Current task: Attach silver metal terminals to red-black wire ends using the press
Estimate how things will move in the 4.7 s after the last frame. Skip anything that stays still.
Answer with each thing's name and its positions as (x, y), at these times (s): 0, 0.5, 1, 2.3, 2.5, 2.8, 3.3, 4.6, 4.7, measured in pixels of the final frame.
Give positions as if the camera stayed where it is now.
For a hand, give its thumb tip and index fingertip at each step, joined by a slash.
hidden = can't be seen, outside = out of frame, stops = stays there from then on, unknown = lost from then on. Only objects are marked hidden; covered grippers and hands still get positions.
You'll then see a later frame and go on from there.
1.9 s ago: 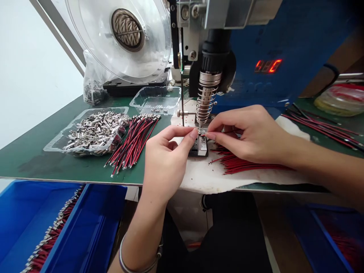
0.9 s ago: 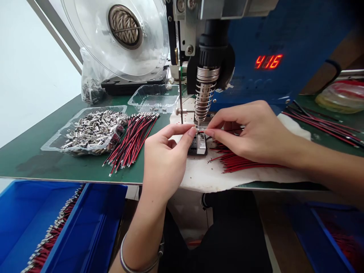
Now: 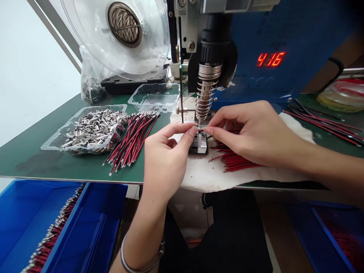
red-black wire: (221, 130) (221, 130) (222, 130) (221, 131) (221, 131) (221, 131) (229, 134) (229, 130) (229, 130)

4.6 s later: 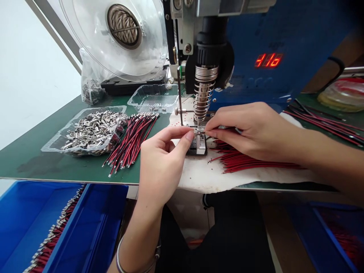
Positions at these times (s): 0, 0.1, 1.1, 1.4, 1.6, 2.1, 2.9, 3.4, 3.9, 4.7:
red-black wire: (227, 131) (228, 131) (228, 131) (229, 130) (229, 130) (229, 130) (227, 132) (229, 148) (178, 187) (119, 138)
silver metal terminal: (197, 132) (197, 132) (196, 132) (196, 132) (196, 132) (196, 132) (196, 132) (213, 136) (159, 129) hidden
left hand: (194, 130)/(192, 134) (195, 130)/(192, 134) (189, 122)/(186, 147) (187, 123)/(186, 147) (187, 124)/(186, 147) (186, 123)/(186, 147) (185, 123)/(186, 145) (240, 165)/(247, 171) (177, 170)/(182, 174) (126, 133)/(119, 141)
right hand: (209, 132)/(206, 141) (209, 132)/(206, 141) (209, 132)/(209, 142) (208, 132)/(209, 142) (209, 132)/(209, 142) (209, 131)/(209, 141) (209, 133)/(209, 141) (221, 149)/(232, 166) (216, 160)/(220, 164) (213, 157)/(214, 159)

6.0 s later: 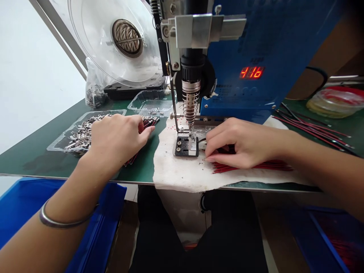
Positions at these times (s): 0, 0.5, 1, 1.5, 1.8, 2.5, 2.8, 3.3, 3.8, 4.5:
red-black wire: (223, 148) (223, 148) (222, 142) (210, 144) (209, 144) (214, 141) (218, 139) (219, 138) (221, 137) (221, 131)
left hand: (150, 127)/(138, 135) (167, 153)/(164, 156) (199, 157)/(202, 160) (197, 150)/(198, 154) (187, 162)/(191, 160) (184, 180)/(190, 189) (183, 183)/(188, 192) (170, 133)/(176, 135) (171, 131)/(178, 132) (106, 130)/(99, 132)
right hand: (207, 157)/(212, 166) (205, 161)/(212, 167) (201, 157)/(208, 161) (203, 153)/(205, 155) (201, 152)/(202, 156) (202, 150)/(204, 155) (203, 149)/(206, 154) (203, 148)/(207, 152) (204, 147)/(207, 152) (203, 137)/(205, 144)

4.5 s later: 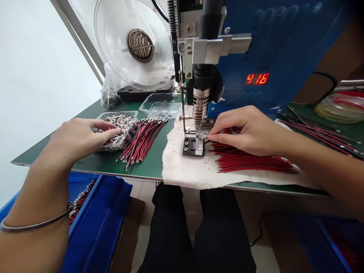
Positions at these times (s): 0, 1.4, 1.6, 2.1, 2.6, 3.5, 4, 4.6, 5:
red-black wire: (226, 133) (217, 134) stops
silver metal terminal: hidden (189, 132) (194, 133) stops
left hand: (120, 129)/(114, 131) (194, 127)/(189, 131) (198, 128)/(192, 132) (200, 130)/(194, 135) (198, 131)/(194, 135) stops
right hand: (209, 138)/(211, 145) (196, 138)/(204, 142) (196, 138)/(204, 144) (195, 138)/(205, 144) (196, 135)/(207, 141) (199, 135)/(206, 142) (199, 135)/(205, 141) (200, 136)/(205, 142) (197, 137)/(206, 142)

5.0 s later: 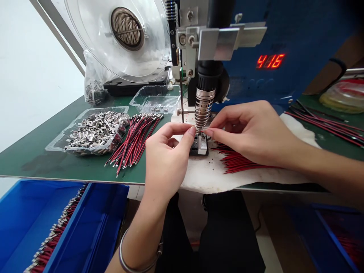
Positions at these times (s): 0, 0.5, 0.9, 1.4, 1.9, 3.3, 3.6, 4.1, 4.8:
left hand: (198, 127)/(195, 132) (202, 129)/(194, 132) (202, 128)/(195, 133) (197, 127)/(195, 133) (199, 126)/(195, 130) (185, 117)/(181, 136) (188, 117)/(180, 138) (186, 115)/(182, 145) (184, 117)/(181, 147)
right hand: (199, 134)/(210, 140) (198, 133)/(209, 139) (200, 133)/(211, 139) (207, 131)/(210, 139) (207, 133)/(209, 139) (209, 132)/(211, 141) stops

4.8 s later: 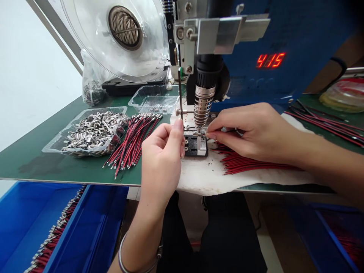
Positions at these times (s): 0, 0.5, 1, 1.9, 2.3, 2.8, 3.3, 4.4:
red-black wire: (227, 132) (228, 132) (233, 129) (240, 139) (224, 145) (163, 161) (138, 122) hidden
silver metal terminal: (197, 133) (197, 133) (197, 129) (197, 138) (204, 138) (140, 102) (146, 100) hidden
red-black wire: hidden hidden hidden hidden hidden (236, 138) (231, 144) (234, 142)
left hand: (183, 118)/(180, 148) (183, 118)/(180, 148) (180, 123)/(185, 140) (208, 154)/(202, 188) (237, 162)/(239, 183) (166, 148)/(171, 155) (135, 130)/(130, 149) (145, 128)/(140, 138)
right hand: (209, 133)/(210, 142) (210, 133)/(209, 141) (216, 127)/(215, 137) (219, 129)/(215, 142) (220, 141)/(229, 157) (224, 140)/(242, 150) (222, 149)/(230, 154) (222, 146)/(233, 152)

